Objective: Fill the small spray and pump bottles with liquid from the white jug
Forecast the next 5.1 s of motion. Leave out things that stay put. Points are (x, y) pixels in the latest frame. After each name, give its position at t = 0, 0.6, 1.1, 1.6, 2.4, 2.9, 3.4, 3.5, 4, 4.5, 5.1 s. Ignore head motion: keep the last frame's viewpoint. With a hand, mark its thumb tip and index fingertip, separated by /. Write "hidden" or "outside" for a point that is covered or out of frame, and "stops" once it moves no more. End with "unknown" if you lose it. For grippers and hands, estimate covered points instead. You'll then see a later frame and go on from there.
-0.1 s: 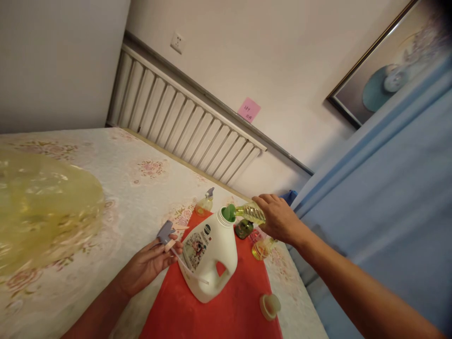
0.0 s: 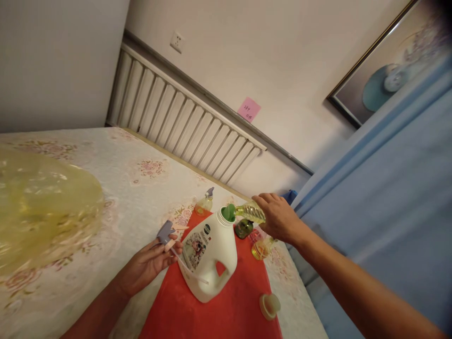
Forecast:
clear yellowish ribbed spray bottle: (254, 213) (253, 211) (252, 209) (250, 208) (249, 209) (250, 214) (255, 247) (254, 266) (252, 303) (252, 317) (259, 333)
gray spray head with pink trigger: (167, 234) (167, 235) (167, 235) (167, 235) (167, 235) (168, 235) (159, 239) (166, 235) (204, 243) (248, 278) (258, 295)
left hand: (166, 244)/(174, 235) (167, 245)/(174, 236) (167, 245)/(175, 236) (167, 245)/(175, 236) (167, 245)/(175, 237) (167, 246)/(174, 237) (167, 250)/(169, 240) (173, 248)/(175, 237) (213, 262)/(213, 245) (261, 301)/(255, 280) (267, 319)/(265, 293)
right hand: (265, 219)/(252, 200) (265, 214)/(251, 196) (264, 211)/(249, 196) (263, 211)/(247, 196) (262, 214)/(247, 197) (259, 221)/(248, 201) (257, 258)/(256, 230) (255, 278)/(254, 247) (259, 321)/(255, 283) outside/(254, 293) outside/(252, 297)

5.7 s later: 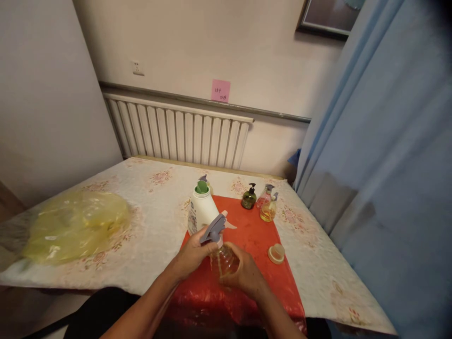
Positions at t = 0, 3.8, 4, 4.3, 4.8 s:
clear yellowish ribbed spray bottle: (225, 263) (219, 190) stops
gray spray head with pink trigger: (215, 230) (222, 180) stops
dark green round bottle: (249, 200) (248, 196) (247, 193) (245, 188) (241, 223)
black pump head with tube: (252, 188) (249, 185) (248, 182) (248, 175) (247, 199)
right hand: (222, 279)/(218, 251) (243, 193)/(252, 193) (241, 190)/(250, 189) (239, 186)/(249, 183) (238, 226)/(244, 207)

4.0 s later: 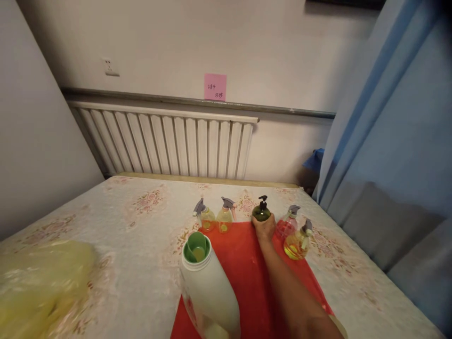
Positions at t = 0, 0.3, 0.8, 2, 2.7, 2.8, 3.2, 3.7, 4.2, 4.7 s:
dark green round bottle: (261, 216) (260, 213) (279, 316) hidden outside outside outside (241, 246) (233, 238) (234, 235)
black pump head with tube: (263, 202) (265, 197) (313, 318) hidden hidden hidden outside outside outside outside
right hand: (255, 214)/(265, 212) (253, 214)/(266, 206) (276, 329)/(277, 271) outside outside outside outside/(264, 297) (242, 275)/(230, 232) (235, 263)/(216, 224) (234, 259)/(215, 221)

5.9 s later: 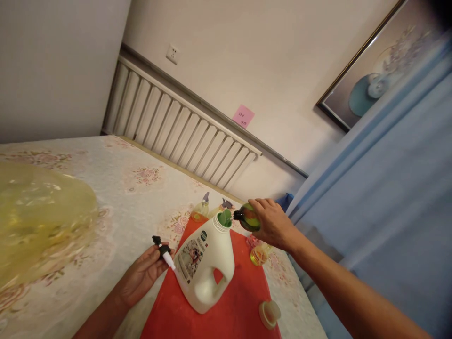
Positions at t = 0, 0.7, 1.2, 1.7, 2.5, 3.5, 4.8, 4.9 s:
dark green round bottle: (249, 218) (249, 216) (249, 215) (247, 213) (244, 210) (242, 210) (246, 226) (248, 232)
black pump head with tube: (162, 248) (162, 248) (162, 247) (162, 247) (162, 247) (163, 248) (155, 266) (165, 262)
left hand: (161, 250)/(165, 244) (162, 250)/(166, 243) (162, 250)/(165, 244) (162, 249)/(166, 243) (162, 250)/(166, 244) (162, 250)/(166, 245) (159, 270)/(158, 264) (170, 266)/(168, 261)
right hand: (257, 228)/(247, 203) (257, 225)/(246, 202) (258, 223)/(246, 201) (256, 219)/(244, 200) (253, 215)/(237, 200) (249, 211)/(237, 198) (250, 236)/(248, 211) (249, 246)/(250, 218)

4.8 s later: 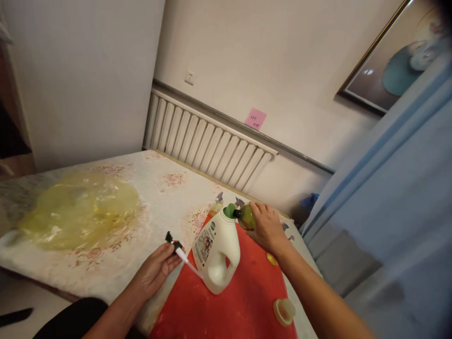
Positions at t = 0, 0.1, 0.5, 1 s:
dark green round bottle: (247, 218) (250, 223) (258, 268) (263, 288)
black pump head with tube: (175, 244) (181, 240) (214, 223) (246, 238)
left hand: (178, 247)/(177, 243) (185, 244)/(183, 240) (219, 227)/(215, 222) (254, 249)/(249, 238)
right hand: (251, 227)/(249, 205) (250, 235)/(252, 211) (256, 283)/(261, 250) (264, 305)/(267, 266)

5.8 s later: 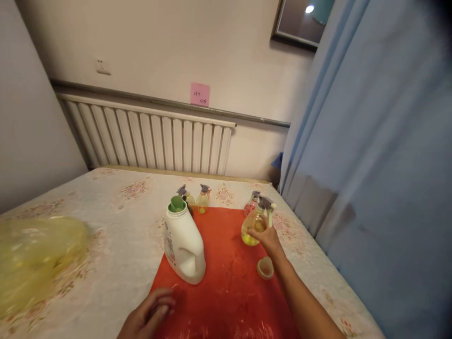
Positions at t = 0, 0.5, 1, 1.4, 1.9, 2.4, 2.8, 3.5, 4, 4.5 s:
clear yellow ribbed spray bottle: (254, 229) (208, 320) (206, 322) (207, 316) (206, 318) (204, 316) (208, 300) (205, 209) (198, 205) (197, 204)
gray spray head with pale green trigger: (266, 205) (214, 273) (183, 250) (167, 234) (169, 232) (159, 235) (116, 235) (138, 244) stops
right hand: (249, 228)/(256, 216) (206, 337)/(200, 291) outside/(196, 295) outside/(197, 292) outside/(196, 296) outside/(193, 296) (207, 323)/(199, 276) (208, 220)/(203, 198) (205, 213)/(196, 195) (206, 210)/(195, 194)

